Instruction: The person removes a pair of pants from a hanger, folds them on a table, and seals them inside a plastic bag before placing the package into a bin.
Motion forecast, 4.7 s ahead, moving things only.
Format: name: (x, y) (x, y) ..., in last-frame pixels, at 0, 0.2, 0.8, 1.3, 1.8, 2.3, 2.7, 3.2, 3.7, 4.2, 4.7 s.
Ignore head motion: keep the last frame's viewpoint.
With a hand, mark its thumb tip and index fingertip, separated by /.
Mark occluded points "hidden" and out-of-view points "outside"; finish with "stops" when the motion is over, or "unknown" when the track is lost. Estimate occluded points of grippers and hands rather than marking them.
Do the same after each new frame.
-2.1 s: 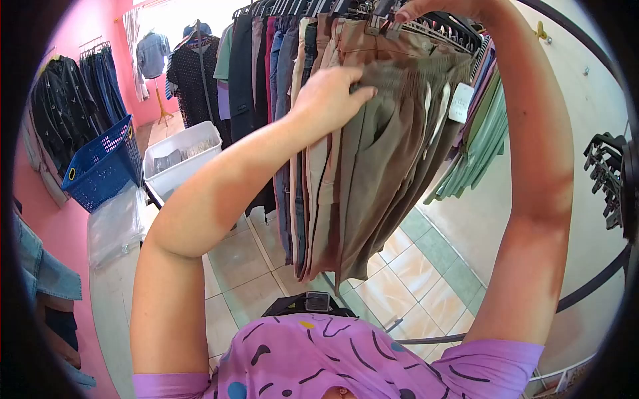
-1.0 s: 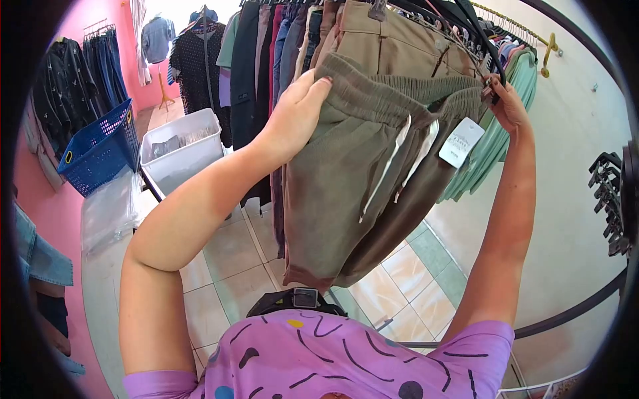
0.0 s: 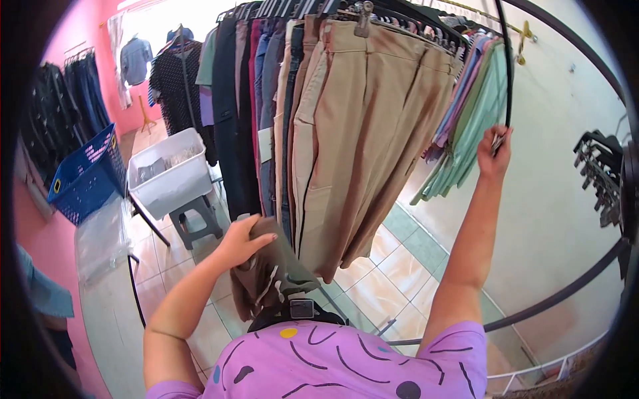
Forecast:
olive green drawstring pants: (268, 271) (247, 281) (207, 302) (203, 311) (165, 276) (171, 271) (162, 284) (135, 271) hidden outside outside
black clip hanger: (504, 62) (493, 141) (598, 175) (598, 161) hidden hidden hidden hidden hidden hidden hidden
left hand: (276, 238)/(264, 229) (239, 253)/(235, 249) (207, 278)/(207, 278) (187, 288)/(188, 291) (156, 249)/(161, 248) (124, 247)/(124, 247) (151, 272)/(122, 258) (87, 239)/(77, 232) unknown
right hand: (511, 128)/(502, 134) (510, 211)/(500, 213) (568, 214)/(567, 216) (589, 150)/(594, 156) (271, 234)/(273, 216) (205, 239)/(204, 237) (140, 268)/(136, 267) (208, 328)/(192, 317) (129, 285)/(124, 280) (136, 364)/(117, 359) (119, 335)/(110, 331)

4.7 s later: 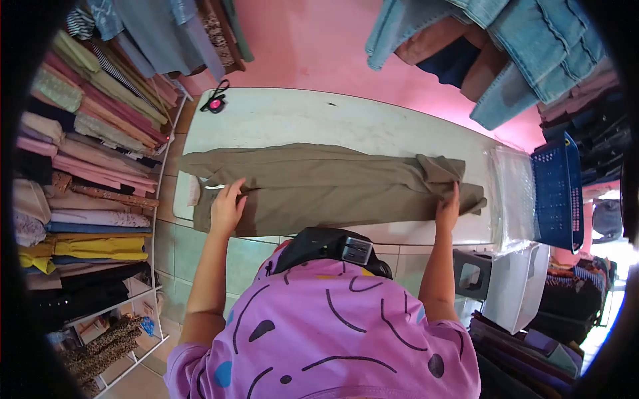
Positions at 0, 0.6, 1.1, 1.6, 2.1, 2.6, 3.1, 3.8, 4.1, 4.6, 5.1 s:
olive green drawstring pants: (329, 190) (342, 187) (338, 197) (345, 190) (363, 197) (348, 194) (364, 191) (362, 190) (355, 189) (334, 186) (347, 193)
left hand: (243, 197)/(241, 178) (302, 200)/(304, 184) (307, 179)/(309, 171) (293, 171)/(293, 166) (284, 167)/(293, 153) (295, 185)/(292, 174) (294, 186)/(295, 177) (283, 181)/(287, 170) (283, 177)/(287, 167) (286, 180)/(289, 169) (213, 183)/(206, 189)
right hand: (442, 201)/(451, 190) (436, 200)/(443, 187) (449, 192)/(451, 186) (457, 160)/(458, 153) (505, 139)/(505, 132) (475, 211)/(478, 203) (492, 216)/(494, 210) (489, 219)/(492, 211) (473, 196)/(475, 191) (472, 170)/(470, 166) (503, 187)/(503, 184)

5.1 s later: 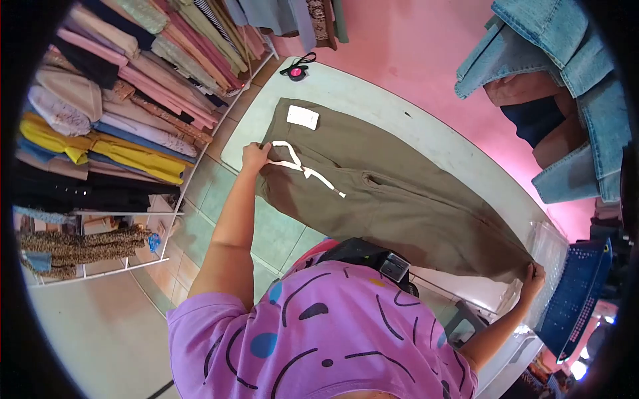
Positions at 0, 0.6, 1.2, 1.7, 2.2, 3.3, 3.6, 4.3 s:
olive green drawstring pants: (389, 204) (401, 190) (395, 178) (389, 180) (380, 177) stops
left hand: (268, 144)/(260, 146) (223, 70)/(225, 69) (247, 125)/(242, 119) (331, 202)/(329, 194) (323, 200)/(334, 188) (250, 83)/(250, 77) (264, 126)/(253, 115) (265, 142)/(260, 145)
right hand: (531, 266)/(532, 263) (563, 278)/(566, 275) (482, 288)/(491, 277) (447, 245)/(459, 237) stops

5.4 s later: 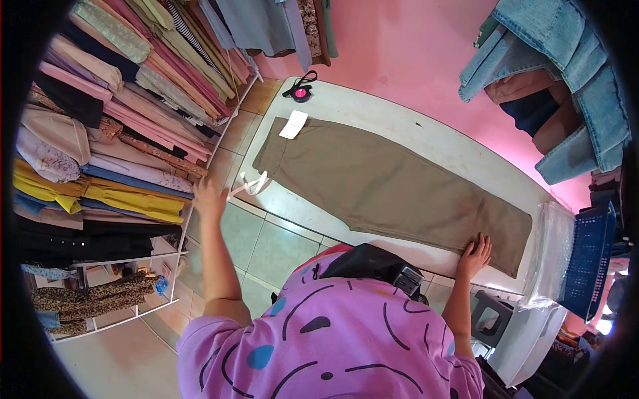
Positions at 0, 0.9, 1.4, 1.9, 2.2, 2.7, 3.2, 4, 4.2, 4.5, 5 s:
olive green drawstring pants: (394, 190) (394, 190) (404, 200) (429, 206) (403, 207) (396, 200) stops
left hand: (224, 190)/(212, 180) (319, 203)/(326, 176) (270, 175)/(280, 160) (214, 117)/(211, 84) (285, 140)/(283, 113) (290, 179)/(291, 166) (264, 181)/(260, 176) (280, 109)/(285, 102) (305, 157)/(315, 156) (321, 135)/(325, 112) (256, 177)/(251, 174)
right hand: (473, 243)/(483, 235) (444, 237)/(456, 222) (508, 264)/(510, 270) (578, 266)/(578, 260) (533, 226)/(545, 225) (478, 228)/(490, 220) (471, 231)/(482, 223) (472, 231)/(482, 223) (472, 231)/(482, 223) (472, 231)/(483, 223) (432, 248)/(436, 242)

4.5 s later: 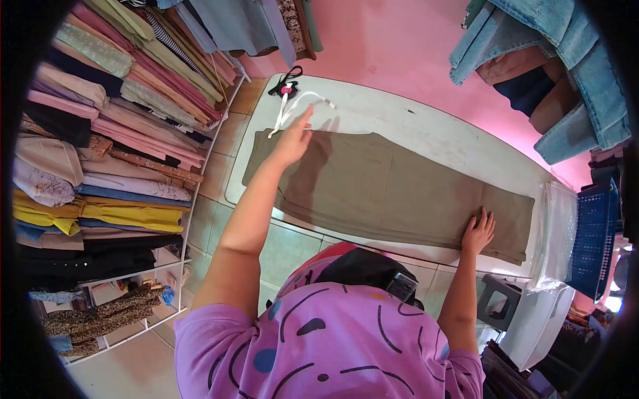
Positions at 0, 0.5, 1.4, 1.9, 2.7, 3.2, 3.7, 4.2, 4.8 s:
olive green drawstring pants: (389, 192) (389, 192) (389, 192) (389, 192) (397, 199) (393, 192) (417, 200) (431, 203) (434, 202)
left hand: (310, 131)/(312, 107) (249, 180)/(243, 177) (344, 210)/(347, 183) (381, 222)/(391, 195) (285, 198)/(259, 201) (270, 180)/(262, 185) (391, 196)/(385, 183) (384, 239)/(397, 211) (376, 199)/(381, 179)
right hand: (474, 218)/(485, 208) (435, 238)/(438, 232) (419, 218)/(426, 200) (447, 217)/(456, 199) (515, 250)/(525, 246) (503, 232)/(517, 220) (491, 226)/(487, 220) (470, 211)/(464, 210) (459, 220)/(465, 216)

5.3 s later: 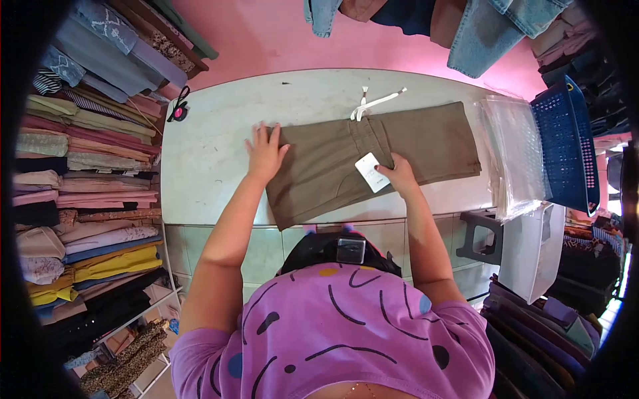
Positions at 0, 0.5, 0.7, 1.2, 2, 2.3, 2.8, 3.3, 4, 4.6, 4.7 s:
olive green drawstring pants: (364, 162) (372, 156) (370, 158) (366, 159) (365, 159) (366, 155) (308, 167) (319, 158) (325, 151) stops
left hand: (283, 146)/(276, 125) (348, 158)/(352, 148) (352, 147)/(355, 140) (321, 202)/(316, 169) (359, 189)/(372, 171) (307, 211)/(314, 188) (225, 179)/(220, 169) (270, 178)/(262, 161) (270, 184)/(269, 178) (280, 190)/(283, 181) (281, 188)/(284, 181)
right hand: (376, 167)/(385, 156) (389, 145)/(378, 142) (375, 137)/(353, 139) (473, 164)/(484, 166) (474, 161)/(476, 160) (478, 131)/(482, 122) (295, 204)/(291, 182) (356, 162)/(363, 138) (297, 201)/(302, 176) (289, 195)/(292, 178) (290, 195)/(293, 178)

